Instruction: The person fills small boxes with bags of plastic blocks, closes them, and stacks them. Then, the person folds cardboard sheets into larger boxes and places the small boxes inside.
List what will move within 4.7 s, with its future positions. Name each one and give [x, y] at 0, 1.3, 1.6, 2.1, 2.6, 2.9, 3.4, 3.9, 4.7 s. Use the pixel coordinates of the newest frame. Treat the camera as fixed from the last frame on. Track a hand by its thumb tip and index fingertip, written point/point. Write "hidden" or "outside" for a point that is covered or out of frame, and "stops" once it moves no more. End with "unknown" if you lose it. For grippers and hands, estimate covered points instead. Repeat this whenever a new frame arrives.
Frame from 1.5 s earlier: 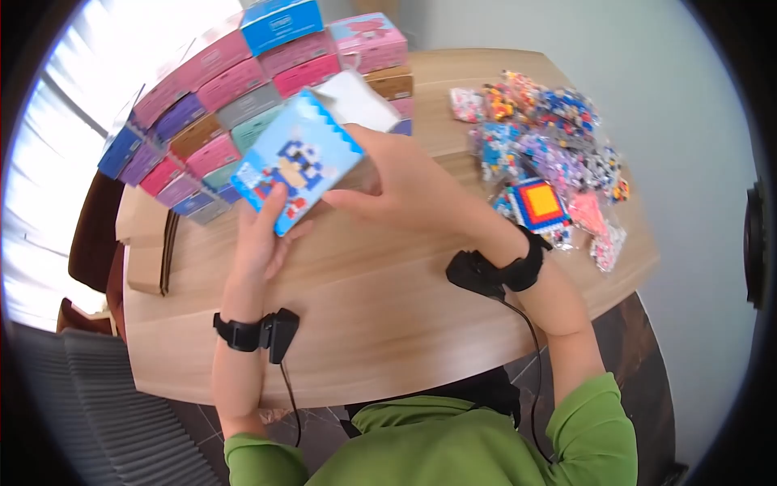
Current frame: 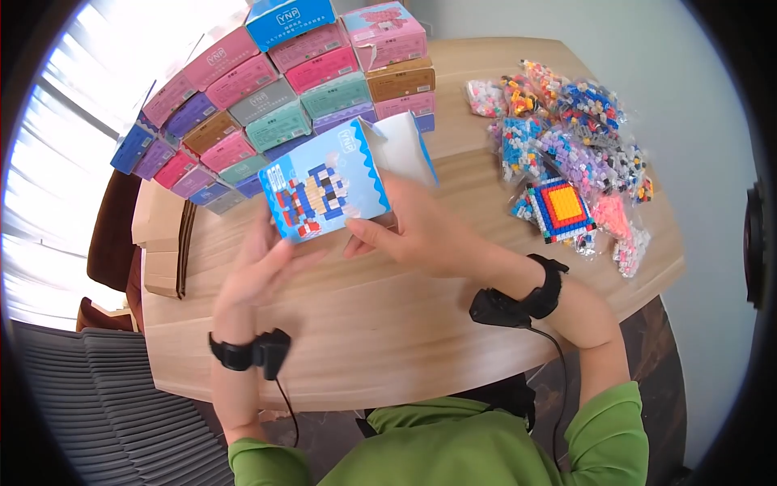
blue box with superhero picture: [325, 182] [343, 212] [338, 202] [345, 206] [342, 213] [338, 214] [344, 216] [335, 216] [315, 223]
multicolored block pyramid: [561, 207] [561, 207] [556, 207] [548, 207] [394, 149] [391, 183] [396, 179] [382, 200] [363, 194]
left hand: [285, 231]/[288, 188] [309, 214]/[332, 204] [295, 208]/[323, 201] [298, 211]/[331, 207] [295, 214]/[330, 211] [297, 217]/[331, 208] [298, 219]/[333, 214] [292, 218]/[330, 211] [275, 219]/[318, 218]
right hand: [350, 226]/[340, 192] [365, 226]/[375, 140] [536, 217]/[520, 183] [561, 225]/[544, 197] [435, 151]/[421, 125] [443, 170]/[413, 165] [436, 170]/[415, 157] [417, 198]/[393, 192] [421, 189]/[406, 181]

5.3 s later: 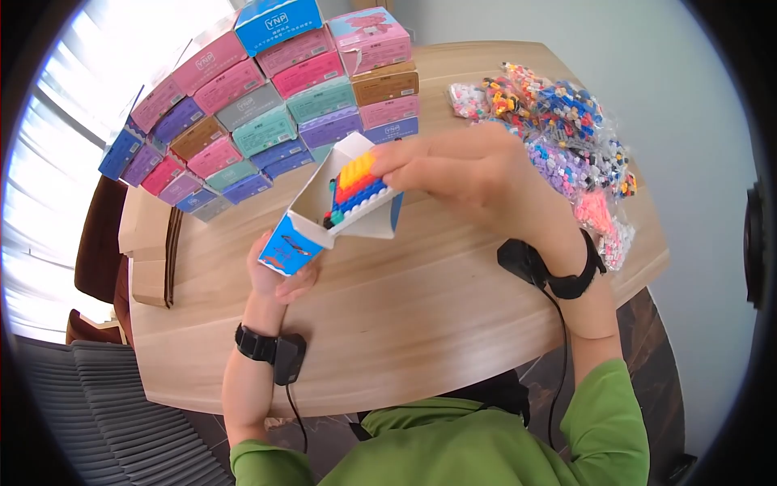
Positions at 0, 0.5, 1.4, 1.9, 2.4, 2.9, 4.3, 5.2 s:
blue box with superhero picture: [303, 225] [323, 214] [326, 209] [337, 203] [338, 204] [343, 214] [191, 278] [191, 278]
multicolored block pyramid: [361, 190] [372, 166] hidden hidden hidden hidden hidden hidden
pink box with bear picture: [369, 39] [369, 39] [369, 39] [369, 39] [369, 39] [369, 39] [369, 42] [286, 173]
left hand: [263, 228]/[306, 235] [277, 231]/[317, 217] [297, 230]/[295, 187] [303, 229]/[307, 197] [302, 229]/[307, 199] [345, 255]/[292, 161] [335, 285]/[325, 246] [252, 192]/[242, 167]
right hand: [422, 182]/[397, 168] [389, 224]/[378, 217] [348, 222]/[344, 160] [370, 165]/[361, 127] [368, 158]/[354, 144] [360, 191]/[365, 139] [350, 28]/[370, 21] [348, 169]/[350, 175]

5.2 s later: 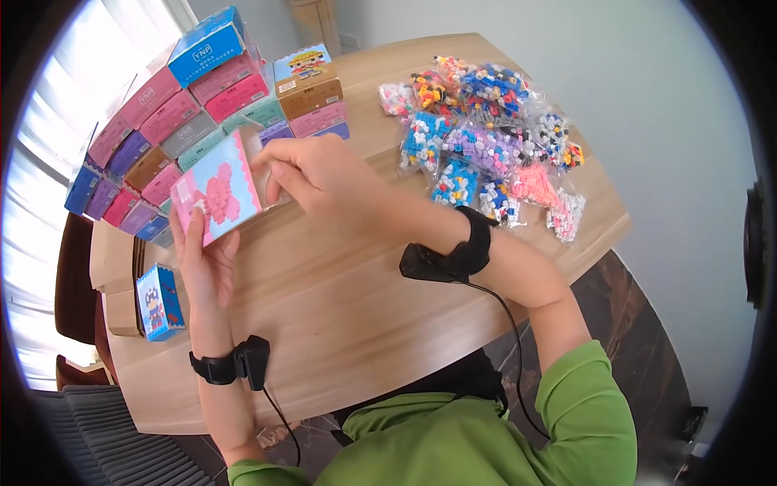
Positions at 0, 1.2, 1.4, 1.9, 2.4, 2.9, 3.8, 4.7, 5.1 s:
pink box with bear picture: [218, 191] [260, 199] [265, 197] [262, 197] [251, 197] [252, 195] [121, 282] [139, 299] [139, 299]
bag of dark blue and red blocks: [495, 86] [507, 48] [384, 125] [330, 152] hidden hidden hidden hidden hidden
brown box with straw-hat character: [306, 80] [306, 80] [306, 80] [306, 80] [306, 80] [306, 80] [306, 80] [299, 93] [256, 180]
left hand: [195, 212]/[187, 191] [214, 220]/[236, 200] [221, 217]/[241, 196] [237, 215]/[238, 191] [224, 213]/[240, 194] [234, 212]/[252, 192] [135, 297]/[120, 287] [243, 263]/[217, 193] [217, 187]/[222, 174]
right hand: [267, 179]/[272, 185] [515, 55]/[514, 29] [395, 75]/[405, 67] [317, 115]/[348, 110] [294, 214]/[272, 168] [273, 185]/[264, 136] [314, 87]/[325, 54] [312, 49]/[320, 43] [282, 173]/[305, 190]

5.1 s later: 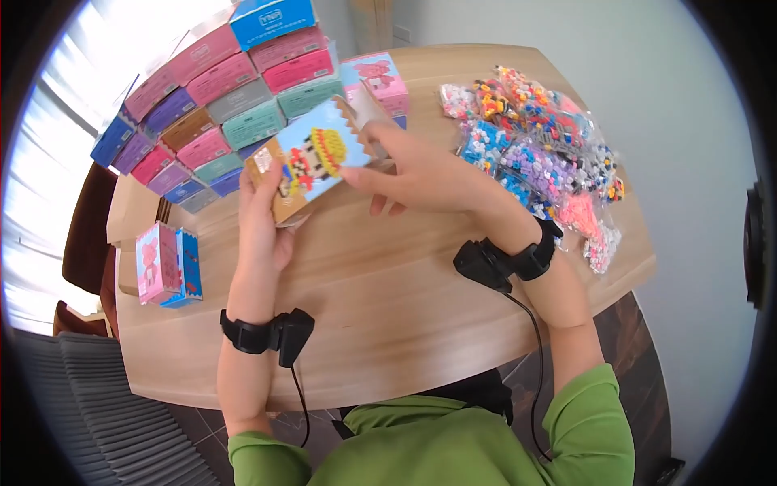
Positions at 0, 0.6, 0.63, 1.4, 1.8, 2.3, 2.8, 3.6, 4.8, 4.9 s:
brown box with straw-hat character: [311, 160] [305, 162] [305, 161] [295, 164] [292, 158] [302, 164] [310, 169] [308, 163] [325, 173] [329, 169]
bag of purple blocks: [534, 165] [534, 165] [534, 165] [534, 165] [534, 165] [537, 161] [421, 143] hidden hidden hidden
left hand: [267, 160]/[272, 148] [261, 160]/[281, 150] [259, 160]/[278, 150] [254, 161]/[280, 148] [251, 162]/[278, 151] [256, 165]/[282, 156] [272, 165]/[295, 159] [271, 159]/[301, 152] [293, 171]/[294, 161] [316, 182]/[275, 143]
right hand: [347, 159]/[365, 181] [374, 147]/[355, 123] [370, 150]/[357, 120] [328, 178]/[340, 103] [409, 179]/[415, 115] [557, 182]/[554, 147] [434, 103]/[443, 109] [369, 176]/[378, 66] [359, 147]/[368, 104] [364, 138]/[360, 115]

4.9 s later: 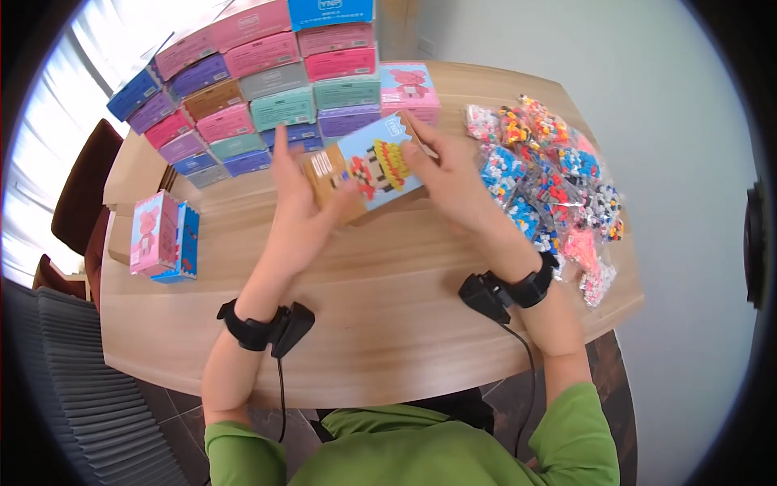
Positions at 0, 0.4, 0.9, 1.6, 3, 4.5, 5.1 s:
brown box with straw-hat character: [368, 168] [199, 180] [144, 227] [151, 228] [145, 227] stops
pink box with bear picture: [408, 90] [408, 90] [413, 101] [479, 104] [321, 199] [339, 186] [346, 195]
bag of light blue and white blocks: [500, 171] [500, 171] [500, 171] [500, 171] [500, 171] [414, 148] [410, 173]
left hand: [346, 179]/[308, 131] [216, 215]/[173, 162] [138, 207]/[111, 201] [161, 244]/[130, 199] [292, 188]/[320, 183] [299, 183]/[325, 174] [311, 189]/[321, 173]
right hand: [404, 144]/[398, 120] [422, 111]/[415, 87] [394, 76]/[409, 74] [493, 54]/[487, 73] [334, 207]/[367, 124] [417, 130]/[432, 125] [402, 159]/[404, 143]

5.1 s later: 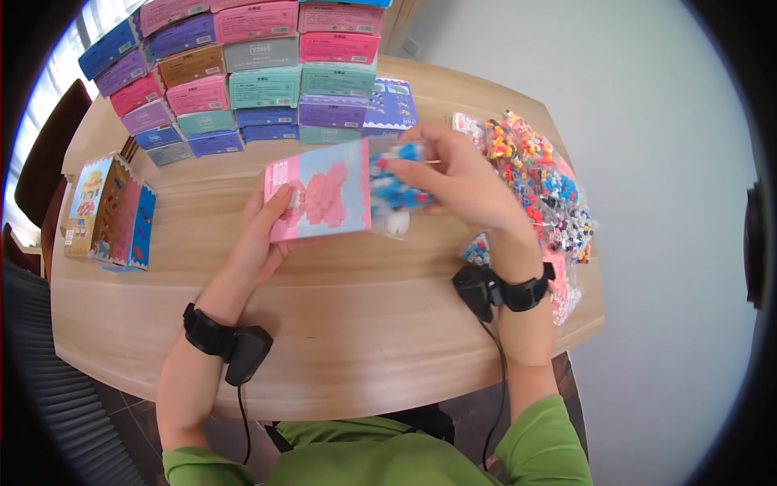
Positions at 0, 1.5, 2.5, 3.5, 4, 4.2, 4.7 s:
pink box with bear picture: [318, 192] [305, 181] [310, 178] [324, 172] [79, 183] [79, 187] [72, 190]
left hand: [284, 181]/[296, 165] [263, 177]/[301, 170] [269, 175]/[295, 168] [314, 234]/[284, 127] [88, 207]/[47, 198] [94, 216]/[44, 192] [87, 217]/[26, 188]
right hand: [396, 161]/[396, 143] [338, 190]/[352, 123] [406, 122]/[383, 103] [363, 158]/[371, 107] [408, 143]/[396, 106] [408, 144]/[398, 112] [414, 147]/[404, 113]

